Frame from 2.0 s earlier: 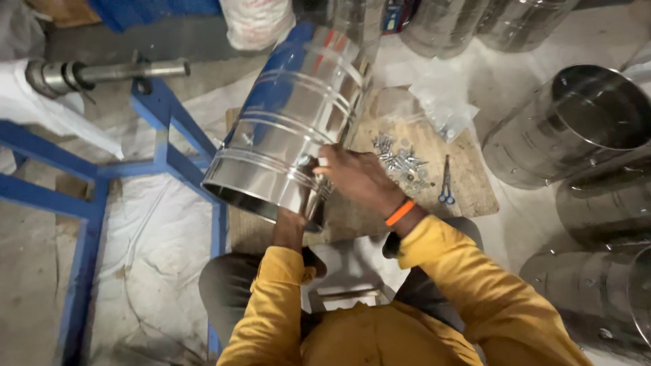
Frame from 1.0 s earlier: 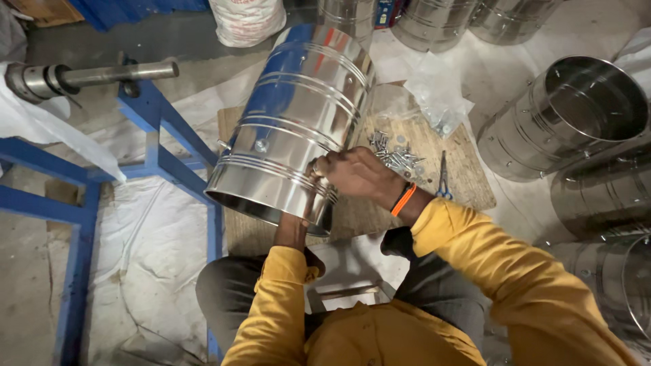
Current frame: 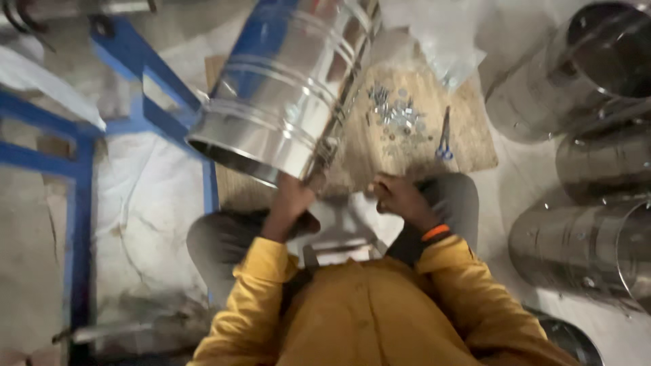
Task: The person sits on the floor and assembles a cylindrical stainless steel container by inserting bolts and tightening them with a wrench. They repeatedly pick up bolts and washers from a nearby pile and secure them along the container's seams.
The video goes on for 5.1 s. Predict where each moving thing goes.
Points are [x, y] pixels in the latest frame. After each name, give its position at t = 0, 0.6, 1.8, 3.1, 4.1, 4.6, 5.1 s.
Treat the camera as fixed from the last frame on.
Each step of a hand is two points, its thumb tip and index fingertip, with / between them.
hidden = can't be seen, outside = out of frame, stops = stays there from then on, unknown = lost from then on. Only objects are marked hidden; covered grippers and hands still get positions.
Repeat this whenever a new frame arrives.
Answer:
ribbed stainless steel cylinder: [285, 86] [279, 105] [287, 87] stops
left hand: [322, 176]/[315, 158] [275, 154]/[271, 142] [334, 235]/[334, 228] [326, 234]/[326, 227] [368, 218]/[368, 216] [355, 220]/[355, 220] [355, 216]/[357, 220]
right hand: [370, 189]/[374, 194] [356, 171]/[360, 161] [443, 113]/[439, 106] [431, 122]/[436, 114] [370, 213]/[369, 207] [378, 214]/[372, 208] [369, 213]/[372, 214]

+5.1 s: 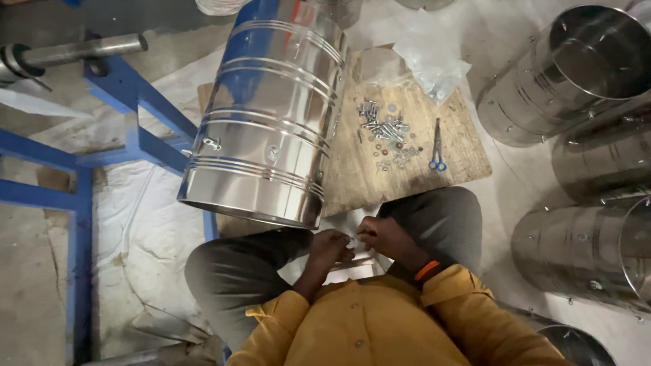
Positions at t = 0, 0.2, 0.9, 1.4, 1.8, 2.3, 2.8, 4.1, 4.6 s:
steel bolt: [359, 237] [355, 240] [371, 209] [445, 167] [458, 168] [464, 167] [460, 165] [336, 186] [316, 182]
metal washer: [351, 243] [349, 244] [363, 210] hidden hidden hidden hidden hidden hidden
left hand: [347, 238]/[349, 241] [347, 236]/[350, 240] [362, 212]/[361, 209] [389, 184]/[391, 180] [385, 167]/[387, 162] [377, 136]/[378, 133] [394, 124]/[394, 122] [287, 244]/[287, 238] [276, 226]/[276, 227]
right hand: [359, 235]/[362, 235] [358, 240]/[363, 237] [371, 213]/[369, 204] [448, 174]/[448, 168] [463, 174]/[460, 165] [470, 172]/[464, 168] [466, 170]/[461, 166] [348, 190]/[343, 182] [324, 187]/[322, 178]

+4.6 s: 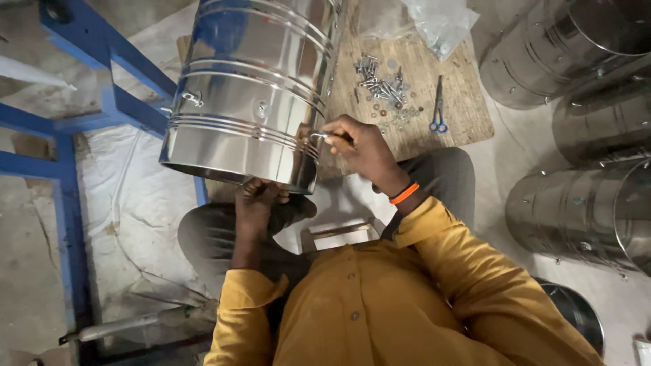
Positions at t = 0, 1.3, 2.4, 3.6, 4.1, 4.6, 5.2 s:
ribbed stainless steel cylinder: [256, 81] [257, 62] [254, 69] [256, 74] [258, 72] stops
left hand: [277, 184]/[277, 185] [312, 131]/[312, 135] [309, 131]/[309, 121] [304, 131]/[305, 121] [303, 134]/[305, 121] [309, 133]/[309, 121] [306, 136]/[303, 127]

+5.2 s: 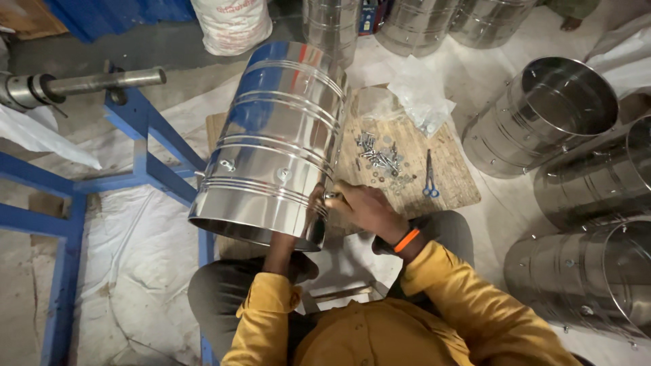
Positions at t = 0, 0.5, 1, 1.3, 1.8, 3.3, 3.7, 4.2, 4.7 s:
ribbed stainless steel cylinder: [275, 144] [272, 145] [272, 143] [273, 143] [273, 142] [274, 148] [274, 148] [282, 149] [286, 153]
steel bolt: [331, 195] [324, 197] [325, 196] [325, 192] [325, 192] [321, 207] stops
left hand: [311, 198]/[308, 190] [314, 192]/[317, 191] [312, 190]/[316, 187] [310, 192]/[315, 189] [315, 190]/[318, 186] [313, 196]/[317, 193] [314, 195]/[316, 193] [325, 253]/[319, 255] [292, 225]/[283, 217]
right hand: [334, 204]/[337, 196] [336, 198]/[333, 181] [337, 202]/[338, 189] [327, 197]/[332, 198] [324, 187]/[327, 203] [338, 205]/[335, 196] [325, 200]/[333, 205] [410, 214]/[407, 214] [411, 211]/[413, 212]

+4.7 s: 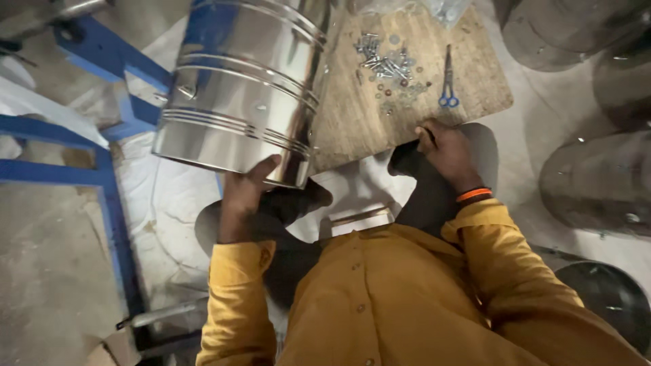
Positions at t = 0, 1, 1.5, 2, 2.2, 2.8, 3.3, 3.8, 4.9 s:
left hand: [273, 163]/[265, 153] [305, 167]/[297, 160] [318, 152]/[307, 147] [320, 182]/[310, 183] [286, 193]/[279, 186] [241, 209]/[236, 207] stops
right hand: [417, 131]/[420, 131] [398, 149]/[404, 147] [396, 152]/[400, 147] [398, 133]/[400, 131] [421, 98]/[419, 92] [440, 67]/[438, 61] [409, 50]/[420, 47] [426, 47]/[428, 44] [425, 52]/[428, 47]

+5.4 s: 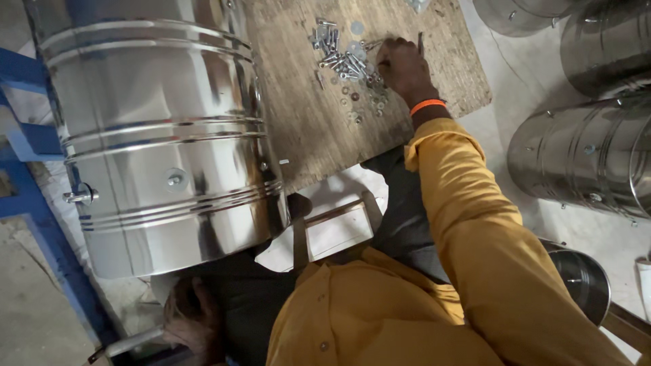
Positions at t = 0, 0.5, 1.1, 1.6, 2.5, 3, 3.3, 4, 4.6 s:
left hand: [196, 279]/[190, 279] [197, 276]/[191, 277] [197, 279]/[187, 275] [237, 247]/[225, 238] [319, 240]/[315, 238] [310, 222]/[307, 222] [308, 216]/[307, 214] [323, 214]/[319, 215] [340, 190]/[330, 189]
right hand: [385, 67]/[384, 61] [385, 72]/[385, 59] [363, 56]/[350, 41] [379, 117]/[377, 112] [326, 233]/[314, 217] [330, 213]/[325, 196] [333, 217]/[316, 210] [322, 215]/[322, 211] [335, 211]/[328, 194]

